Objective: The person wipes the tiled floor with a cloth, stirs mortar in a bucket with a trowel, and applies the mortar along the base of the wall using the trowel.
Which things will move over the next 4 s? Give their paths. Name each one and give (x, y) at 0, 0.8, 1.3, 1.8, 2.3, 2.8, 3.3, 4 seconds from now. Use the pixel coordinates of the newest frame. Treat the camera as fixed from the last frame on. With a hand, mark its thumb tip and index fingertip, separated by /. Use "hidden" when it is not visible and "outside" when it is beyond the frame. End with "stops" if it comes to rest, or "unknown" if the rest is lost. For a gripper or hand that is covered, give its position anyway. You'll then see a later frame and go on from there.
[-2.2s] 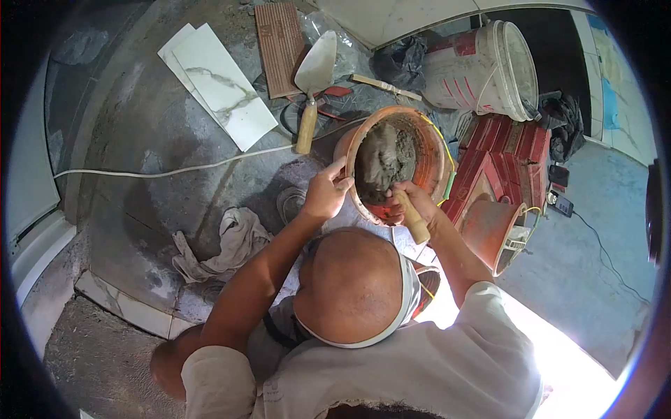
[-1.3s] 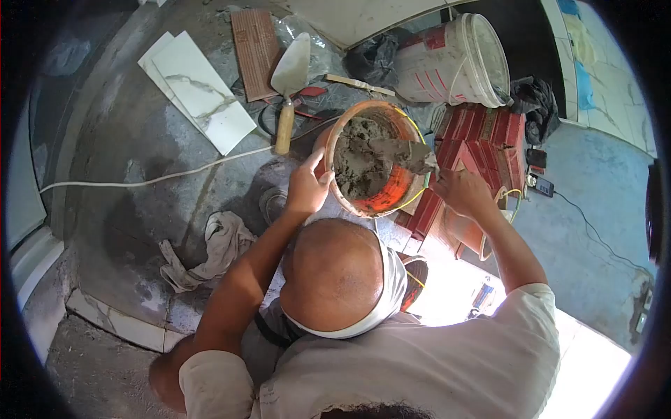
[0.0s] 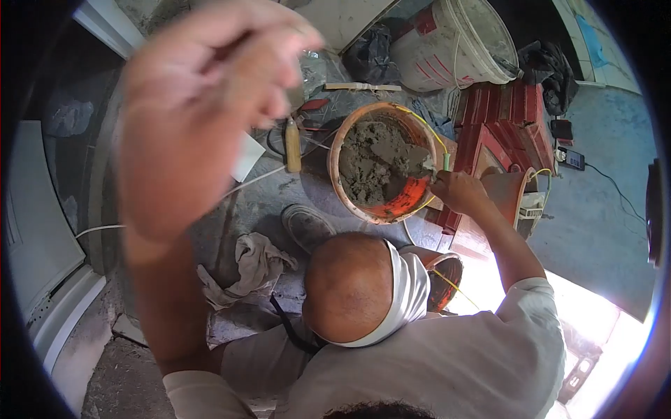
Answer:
mortar-coated trowel with wooden handle: (424, 166) (425, 164) (392, 167) (392, 166) (399, 187) (392, 193) (385, 134) (380, 160)
right hand: (432, 189)/(441, 180) (435, 186)/(442, 174) (409, 187)/(409, 180) (404, 189)/(406, 178) (393, 196)/(397, 189) (387, 204)/(389, 201) (410, 155)/(407, 150) (393, 188)/(395, 186)

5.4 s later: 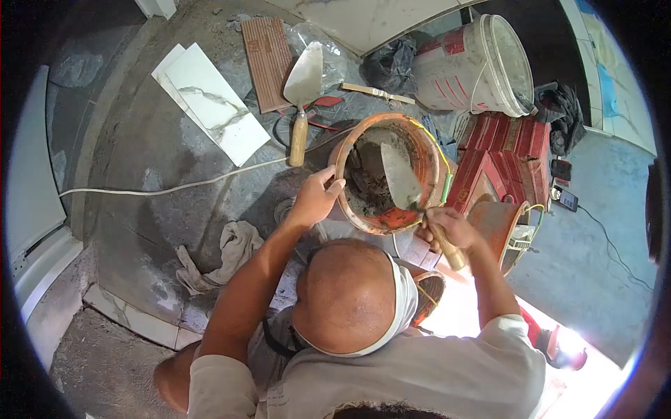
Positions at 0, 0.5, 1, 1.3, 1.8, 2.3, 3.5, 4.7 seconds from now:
mortar-coated trowel with wooden handle: (416, 204) (436, 177) (444, 145) (406, 170) (394, 193) (416, 168) (407, 192) (415, 189)
right hand: (429, 209)/(422, 224) (438, 205)/(443, 200) (453, 163)/(456, 167) (419, 189)/(420, 188) (394, 201)/(403, 197) (437, 191)/(440, 181) (410, 207)/(419, 200) (424, 206)/(428, 204)

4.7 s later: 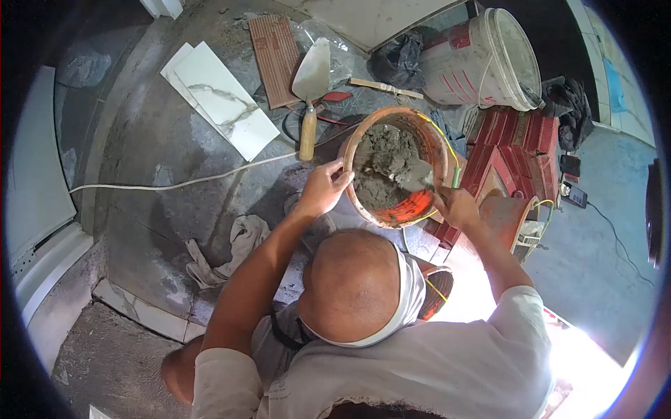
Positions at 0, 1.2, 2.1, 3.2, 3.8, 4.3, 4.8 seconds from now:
orange mortar bucket with yellow handle: (394, 168) (373, 175) (349, 205) stops
mortar-coated trowel with wooden handle: (424, 182) (420, 186) (298, 136) (144, 306) (113, 258) (112, 273) (108, 257)
left hand: (352, 175)/(350, 168) (356, 176)/(352, 177) (101, 386)/(82, 370) outside outside stops
right hand: (433, 200)/(436, 197) (428, 191)/(435, 185) (325, 153)/(353, 140) (128, 298)/(130, 290) (115, 252)/(111, 246) (115, 273)/(118, 267) (110, 257)/(112, 246)

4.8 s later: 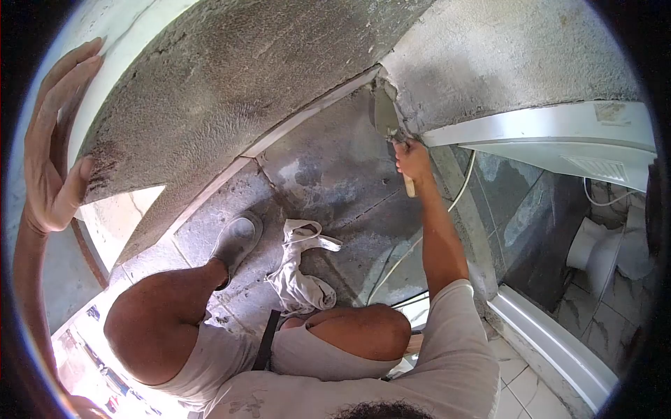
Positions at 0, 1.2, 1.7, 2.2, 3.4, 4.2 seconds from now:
orange mortar bucket with yellow handle: (346, 410) (346, 410) (346, 410) (346, 405) (356, 218) (332, 218)
mortar-coated trowel with wooden handle: (393, 134) (423, 330) outside outside (456, 305) (429, 229)
left hand: (94, 163)/(96, 62) (114, 179)/(132, 64) (185, 280)/(235, 217) (166, 225)/(206, 146) (139, 175)/(147, 154) (305, 309)/(308, 276)
right hand: (394, 145)/(397, 147) (410, 343)/(419, 340) (305, 418)/outside outside (436, 311)/(444, 305) (400, 297)/(387, 281)

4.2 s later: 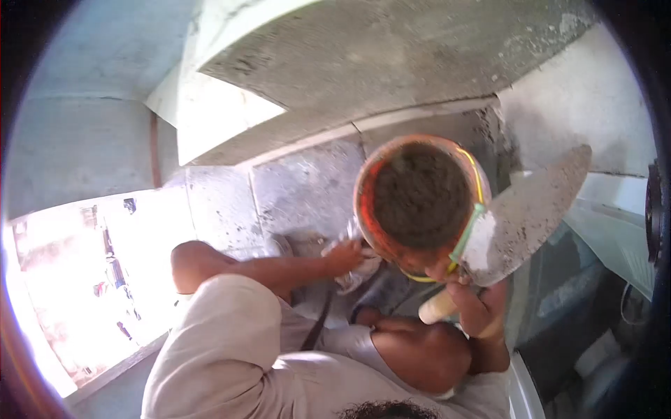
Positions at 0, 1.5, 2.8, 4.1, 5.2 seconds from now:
orange mortar bucket with yellow handle: (421, 202) (386, 204) (331, 215) (311, 212) (314, 215)
mortar-coated trowel with wooden handle: (503, 236) (460, 227) (359, 223) (462, 226) (378, 225)
dirty white cloth: (354, 262) (222, 65) stops
left hand: (343, 284)/(360, 257) (331, 172)/(330, 182) (279, 186)/(279, 198) (254, 189)/(256, 198) (260, 193)/(259, 205)
right hand: (456, 288)/(453, 268) (446, 246)/(451, 236) (377, 245)/(382, 242) (455, 248)/(468, 250) (394, 250)/(401, 247)

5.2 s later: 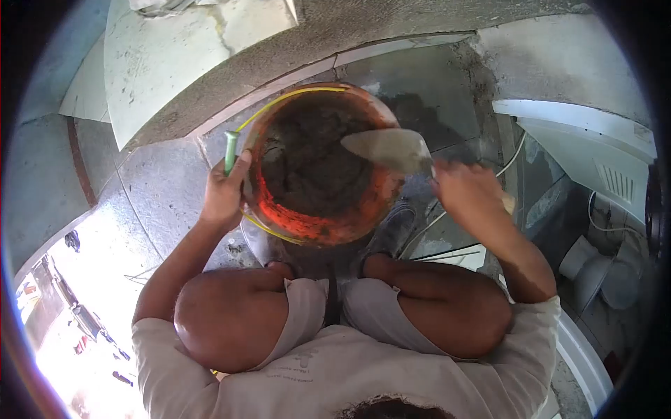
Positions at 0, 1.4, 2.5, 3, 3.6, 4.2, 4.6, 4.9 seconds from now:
mortar-coated trowel with wooden handle: (413, 160) (368, 171) (441, 149) (483, 138) (483, 101) (499, 114) (413, 147) (383, 182)
left hand: (246, 154)/(247, 170) (250, 158)/(252, 171) (231, 154)/(230, 167) (231, 154)/(230, 168) (234, 156)/(238, 164) (232, 156)/(233, 168) (247, 156)/(249, 168) (267, 155)/(265, 167)
right hand: (439, 184)/(446, 179) (390, 187)/(400, 181) (465, 158)/(463, 159) (494, 155)/(499, 160) (482, 108)/(485, 115) (498, 137)/(505, 139) (447, 168)/(446, 158) (413, 202)/(414, 193)

